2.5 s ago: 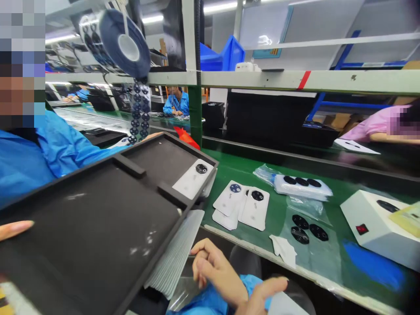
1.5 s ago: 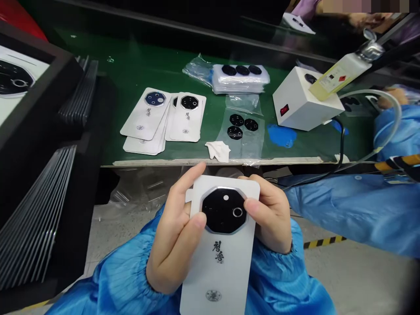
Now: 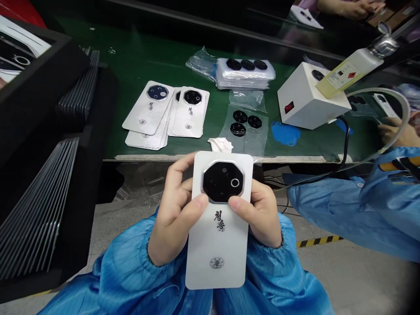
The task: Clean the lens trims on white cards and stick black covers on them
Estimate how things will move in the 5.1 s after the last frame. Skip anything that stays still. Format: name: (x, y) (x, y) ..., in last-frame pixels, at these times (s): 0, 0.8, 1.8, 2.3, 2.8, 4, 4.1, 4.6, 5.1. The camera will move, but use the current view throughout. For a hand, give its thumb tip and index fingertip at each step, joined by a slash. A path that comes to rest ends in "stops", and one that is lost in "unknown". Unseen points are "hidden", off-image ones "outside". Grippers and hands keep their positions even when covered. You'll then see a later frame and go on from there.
white card with black lens cover: (219, 219) (220, 215) (219, 228) (219, 217) (224, 196) (258, 188) (260, 189) (258, 187) (262, 179)
small bunch of white cards: hidden hidden (189, 105) (189, 105) (189, 105) (183, 101) (178, 96) (173, 94) (181, 107)
left hand: (208, 191)/(201, 155) (213, 197)/(211, 214) (218, 194)/(205, 212) (226, 183)/(207, 196) (228, 181)/(223, 187) (182, 102)/(172, 94) (178, 97)/(169, 92) (177, 99)/(170, 96) (187, 110)/(178, 102)
right hand: (227, 199)/(222, 195) (236, 196)/(240, 213) (226, 197)/(238, 209) (228, 187)/(235, 200) (238, 168)/(225, 176) (269, 174)/(259, 180) (273, 174)/(261, 179) (269, 171)/(260, 176) (274, 161)/(262, 167)

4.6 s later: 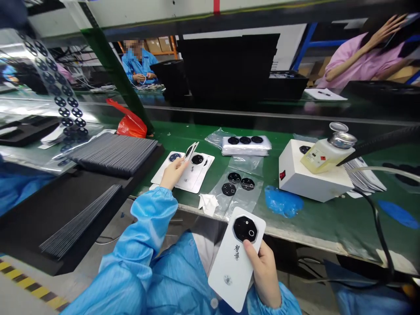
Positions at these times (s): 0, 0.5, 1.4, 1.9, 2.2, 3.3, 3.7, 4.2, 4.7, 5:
white card with black lens cover: (236, 258) (237, 248) (209, 173) (201, 175) (198, 174) stops
small bunch of white cards: (186, 160) (190, 168) (191, 169) (187, 172) stops
white card with octagonal lens trim: (167, 168) (167, 168) (167, 168) (167, 168) (168, 169) (187, 253) (188, 256) (192, 259) (190, 264) (194, 268)
blue protective lens film: (175, 157) (175, 157) (175, 157) (175, 157) (174, 156) (198, 225) (203, 231) (206, 243) (206, 243) (210, 246)
left hand: (187, 163)/(185, 161) (193, 170)/(189, 164) (188, 183)/(190, 166) (178, 175)/(177, 164) (172, 169)/(167, 160) (195, 232)/(205, 200) (200, 242)/(213, 206) (204, 255)/(218, 215) (203, 260)/(220, 221) (208, 262)/(225, 224)
right hand: (243, 240)/(241, 245) (243, 229)/(241, 234) (212, 164)/(215, 165) (207, 167)/(213, 158) (200, 186)/(200, 180) (205, 233)/(202, 218) (205, 241)/(206, 223) (218, 234)/(217, 237) (215, 237)/(216, 242) (218, 243)/(218, 246)

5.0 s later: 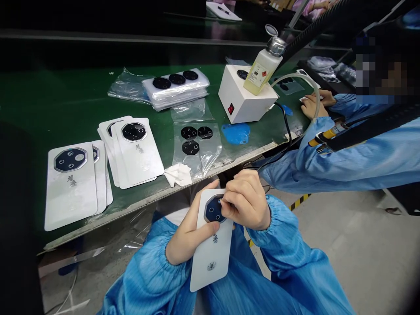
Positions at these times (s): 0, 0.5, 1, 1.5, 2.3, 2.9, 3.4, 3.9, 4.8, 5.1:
white card with octagonal lens trim: (213, 238) (211, 234) (208, 232) (208, 234) (202, 225) (244, 208) hidden hidden (161, 256) (161, 254)
blue protective lens film: (215, 209) (217, 210) (213, 206) (213, 205) (207, 209) (243, 132) (242, 133) (242, 133) (232, 134) (232, 134)
left hand: (221, 222)/(211, 180) (218, 220)/(221, 188) (214, 216)/(209, 179) (196, 199)/(209, 181) (186, 180)/(196, 167) (242, 158)/(258, 159) unknown
right hand: (220, 200)/(223, 202) (227, 194)/(229, 201) (222, 193)/(220, 195) (220, 192)/(220, 198) (218, 223)/(216, 228) (243, 134)/(247, 125) unknown

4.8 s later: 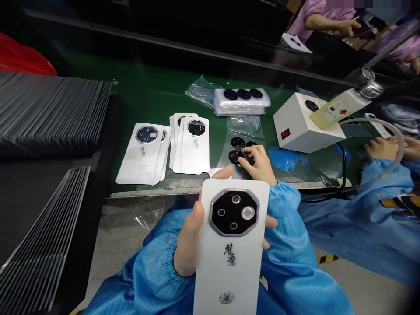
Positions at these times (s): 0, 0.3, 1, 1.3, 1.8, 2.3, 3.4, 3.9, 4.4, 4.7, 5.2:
white card with octagonal lens trim: (230, 254) (232, 251) (176, 213) (176, 210) (184, 204) (183, 195) (189, 206) (195, 216) (195, 218) (195, 217) (202, 191)
small white cleaning cloth: (215, 172) (215, 172) (216, 175) (220, 174) (220, 159) (229, 168) (229, 166) (231, 170) (231, 170) (236, 172) (265, 156)
left hand: (200, 196)/(235, 170) (202, 195)/(238, 170) (140, 175)/(165, 156) (132, 174)/(171, 150) (162, 169)/(177, 155) (158, 160)/(171, 145) (180, 172)/(210, 172) (182, 189)/(220, 169) (185, 184)/(222, 175) (183, 186)/(223, 176) (194, 153)/(224, 157)
right hand: (240, 159)/(241, 152) (240, 158)/(241, 152) (210, 179)/(212, 172) (215, 179)/(216, 175) (219, 163)/(220, 164) (224, 168)/(224, 165) (224, 162)/(229, 162) (228, 162)/(229, 165) (230, 167)/(225, 171) (236, 167)/(230, 168) (259, 152)/(259, 154)

